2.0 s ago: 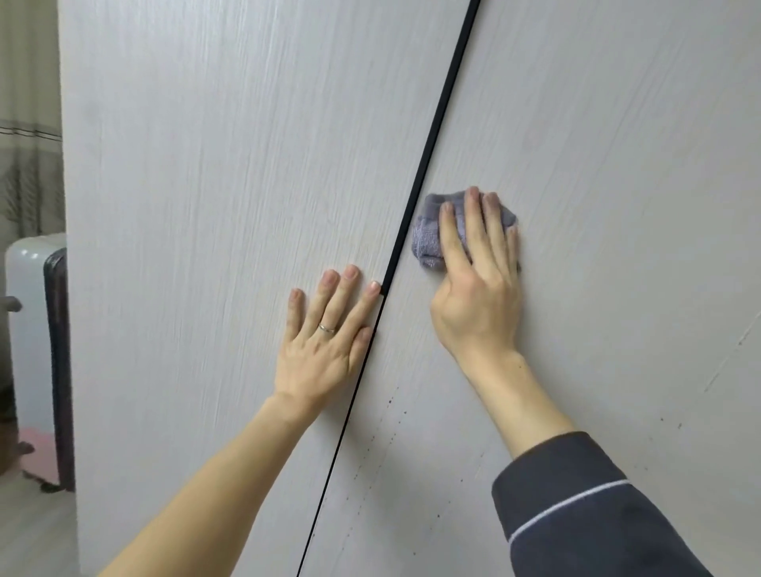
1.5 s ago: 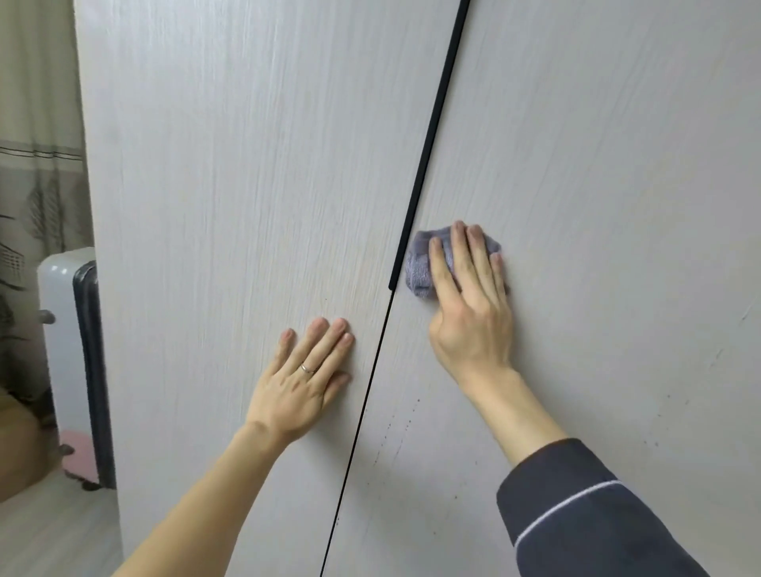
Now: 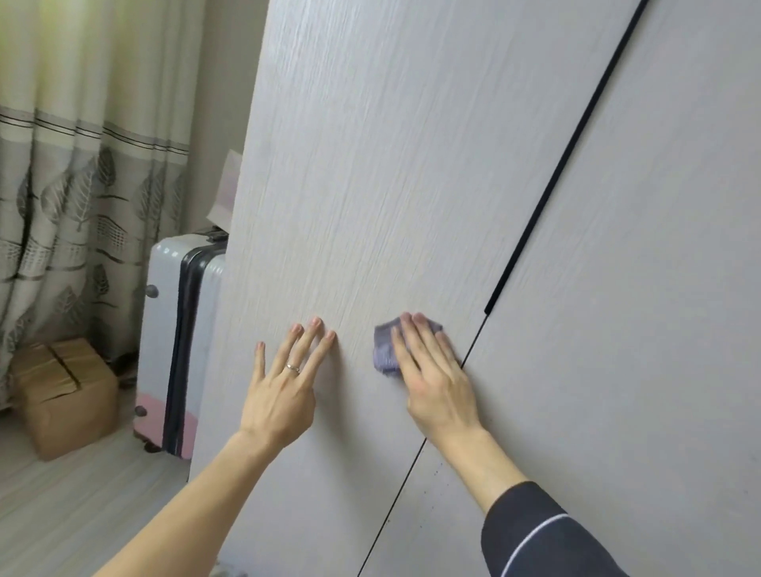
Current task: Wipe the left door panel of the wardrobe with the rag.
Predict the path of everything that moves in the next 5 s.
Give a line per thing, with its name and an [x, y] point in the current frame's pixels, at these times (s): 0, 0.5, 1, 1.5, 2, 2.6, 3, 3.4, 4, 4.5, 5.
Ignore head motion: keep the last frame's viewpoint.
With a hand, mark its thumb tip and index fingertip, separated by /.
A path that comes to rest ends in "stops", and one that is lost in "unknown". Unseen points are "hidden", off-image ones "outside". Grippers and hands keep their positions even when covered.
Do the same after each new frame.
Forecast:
small purple rag: [401, 343] [428, 359] [506, 412] [551, 461] [576, 490] [629, 531] [646, 517] [640, 524] [611, 574] [598, 575] [541, 525]
left hand: [299, 399]/[323, 333] [314, 403]/[347, 349] [436, 400]/[471, 359] [439, 393]/[469, 360] [456, 400]/[472, 362] [461, 399]/[480, 361] [434, 391]/[459, 364] [494, 453]/[505, 408] [554, 551]/[579, 506] [543, 554]/[572, 513] [419, 522]/[420, 470]
right hand: [420, 364]/[404, 328] [448, 381]/[433, 342] [528, 430]/[508, 391] [582, 478]/[549, 438] [606, 522]/[586, 470] [620, 553]/[647, 528] [630, 536]/[678, 514] [628, 542]/[662, 523] outside outside [549, 562]/[562, 518]

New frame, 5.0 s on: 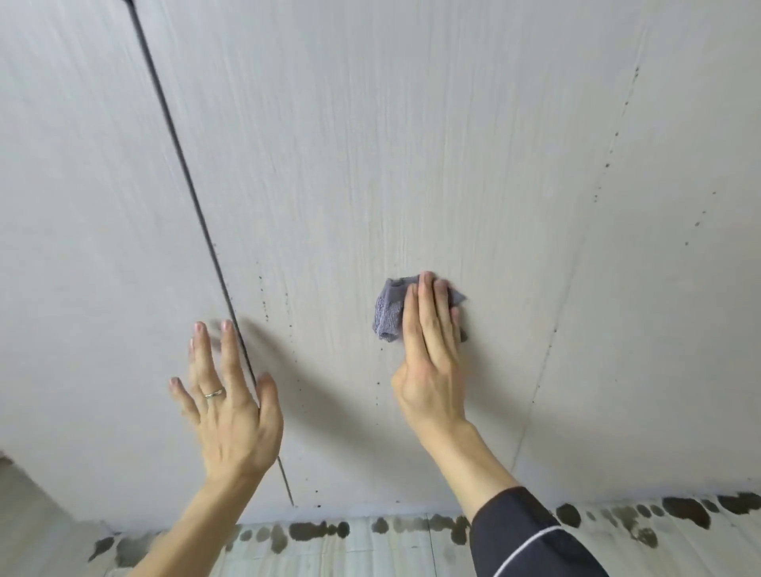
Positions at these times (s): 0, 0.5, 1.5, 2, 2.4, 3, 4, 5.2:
small purple rag: [410, 309] [388, 256] [290, 317] [244, 269] [265, 382] [169, 221] [311, 390] [336, 426]
left hand: [265, 379]/[230, 319] [237, 386]/[217, 343] [242, 382]/[216, 346] [238, 384]/[217, 349] [212, 406]/[200, 371] [214, 407]/[200, 375] [206, 429]/[197, 373] [207, 445]/[205, 380]
right hand: [435, 344]/[427, 288] [414, 284]/[399, 233] [320, 325]/[273, 291] [277, 282]/[231, 241] [282, 388]/[247, 367] [198, 232]/[150, 187] [343, 390]/[297, 365] [364, 414]/[338, 401]

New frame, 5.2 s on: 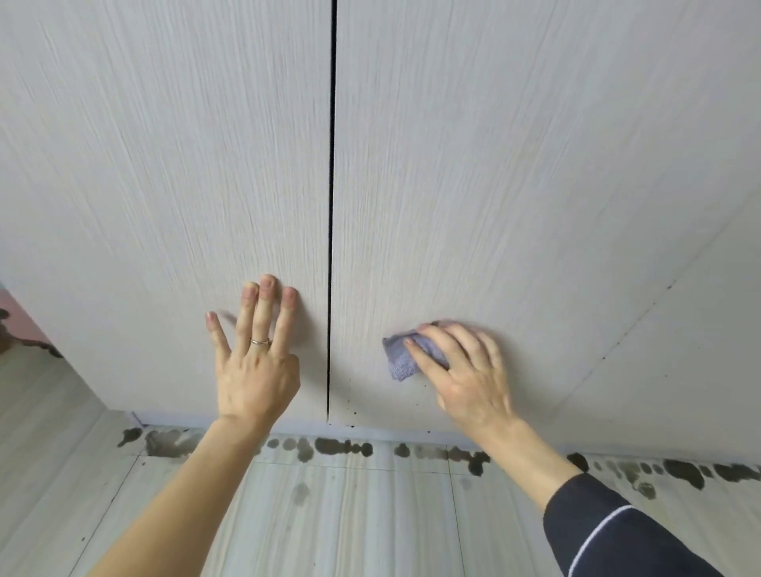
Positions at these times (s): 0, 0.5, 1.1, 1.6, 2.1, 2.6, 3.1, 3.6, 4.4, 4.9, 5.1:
small purple rag: [413, 355] [439, 392] [508, 389] [546, 386] [577, 344] [529, 414] [511, 435] [477, 430] [387, 421] [340, 411] [350, 423]
left hand: [269, 353]/[280, 286] [337, 357]/[343, 292] [382, 366]/[380, 304] [382, 372]/[378, 308] [386, 362]/[379, 302] [388, 364]/[381, 301] [386, 360]/[376, 299] [381, 355]/[385, 301] [296, 354]/[313, 308] [290, 354]/[308, 315] [269, 353]/[299, 320]
right hand: [446, 347]/[416, 329] [450, 401]/[431, 380] [515, 401]/[508, 373] [545, 403]/[552, 379] [575, 361]/[589, 338] [529, 424]/[534, 410] [513, 449]/[519, 433] [476, 444]/[484, 425] [385, 429]/[392, 416] [333, 427]/[341, 405] [348, 434]/[353, 412]

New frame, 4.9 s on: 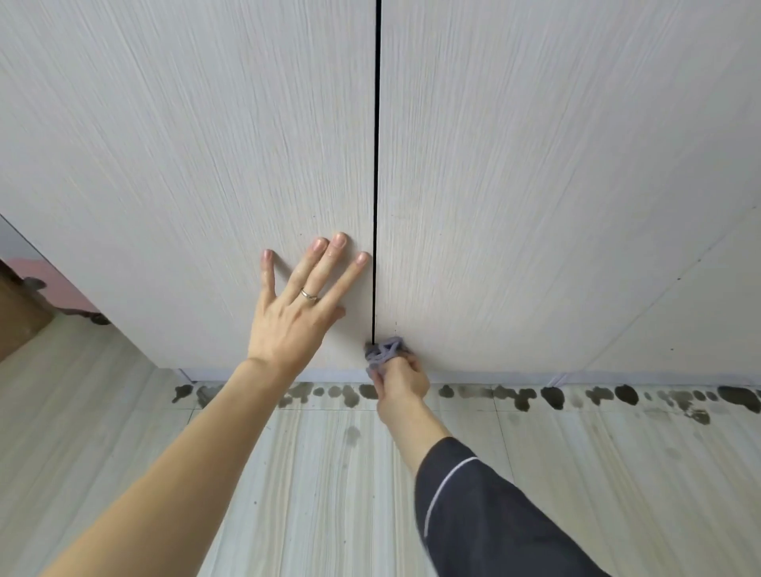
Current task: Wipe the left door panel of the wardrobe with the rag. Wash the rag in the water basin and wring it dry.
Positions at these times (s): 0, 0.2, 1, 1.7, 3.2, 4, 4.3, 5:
small purple rag: [385, 355] [396, 366] [383, 343] [378, 354] [424, 303] [439, 371] outside hidden
left hand: [332, 299]/[351, 253] [310, 300]/[341, 259] [313, 298]/[338, 265] [319, 306]/[342, 267] [338, 324]/[336, 267] [364, 343]/[329, 281] [455, 137]/[454, 141] unknown
right hand: [380, 369]/[386, 348] [395, 376]/[399, 355] [387, 353]/[386, 334] [397, 377]/[376, 356] [438, 310]/[425, 290] [467, 370]/[441, 378] [662, 7]/outside unknown

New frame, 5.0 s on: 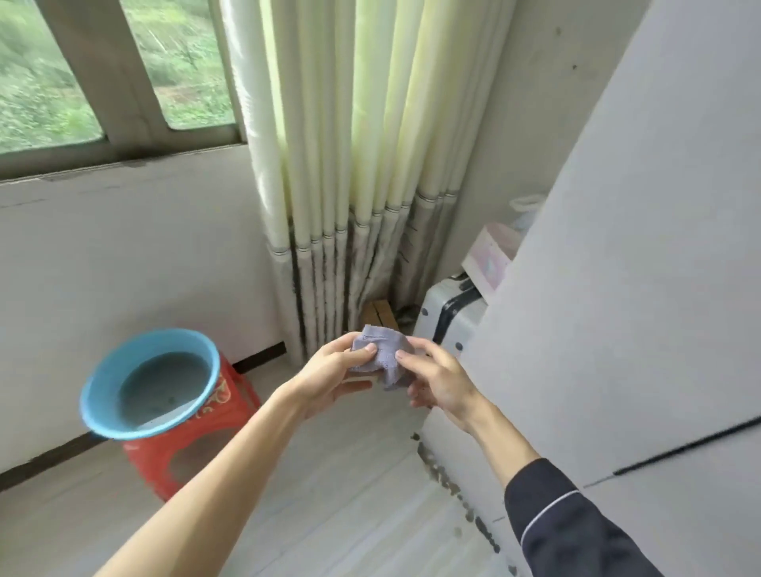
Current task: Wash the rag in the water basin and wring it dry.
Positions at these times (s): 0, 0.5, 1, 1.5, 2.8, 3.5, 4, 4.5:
small purple rag: [383, 356] [187, 340] [148, 379] [154, 382] [145, 393] [167, 382] [175, 377] [167, 378]
left hand: [373, 349]/[382, 345] [169, 340]/[172, 341] [132, 382]/[135, 383] [130, 390]/[131, 390] [140, 378]/[151, 378] [123, 398]/[125, 396] [107, 407]/[112, 404] [107, 408]/[111, 405]
right hand: [395, 352]/[396, 345] [197, 338]/[201, 341] [163, 367]/[161, 372] [155, 364]/[164, 367] [143, 362]/[147, 377] [160, 380]/[161, 379] [168, 359]/[167, 369] [175, 366]/[173, 371]

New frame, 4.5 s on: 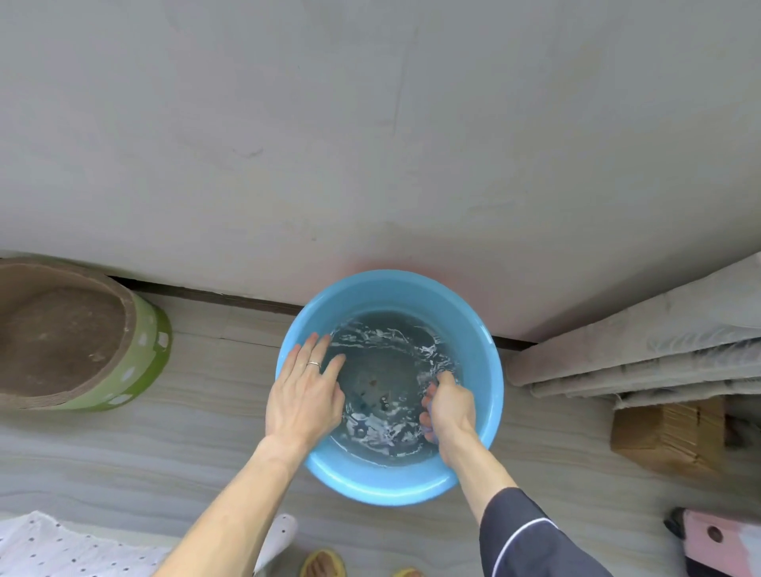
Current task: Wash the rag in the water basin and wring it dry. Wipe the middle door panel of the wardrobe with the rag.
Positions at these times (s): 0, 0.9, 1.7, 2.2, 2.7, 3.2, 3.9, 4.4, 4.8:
small purple rag: [428, 408] [410, 398] [354, 389] [361, 371] [369, 382] [377, 391] hidden hidden hidden
left hand: [327, 389]/[331, 371] [399, 394]/[385, 372] [382, 389]/[372, 371] [391, 357]/[369, 389] [371, 359]/[362, 405] [396, 393]/[376, 403] unknown
right hand: [441, 379]/[438, 394] [430, 382]/[407, 380] [446, 419]/[457, 380] [448, 417]/[455, 391] [448, 416]/[451, 400] [443, 419]/[444, 413] unknown

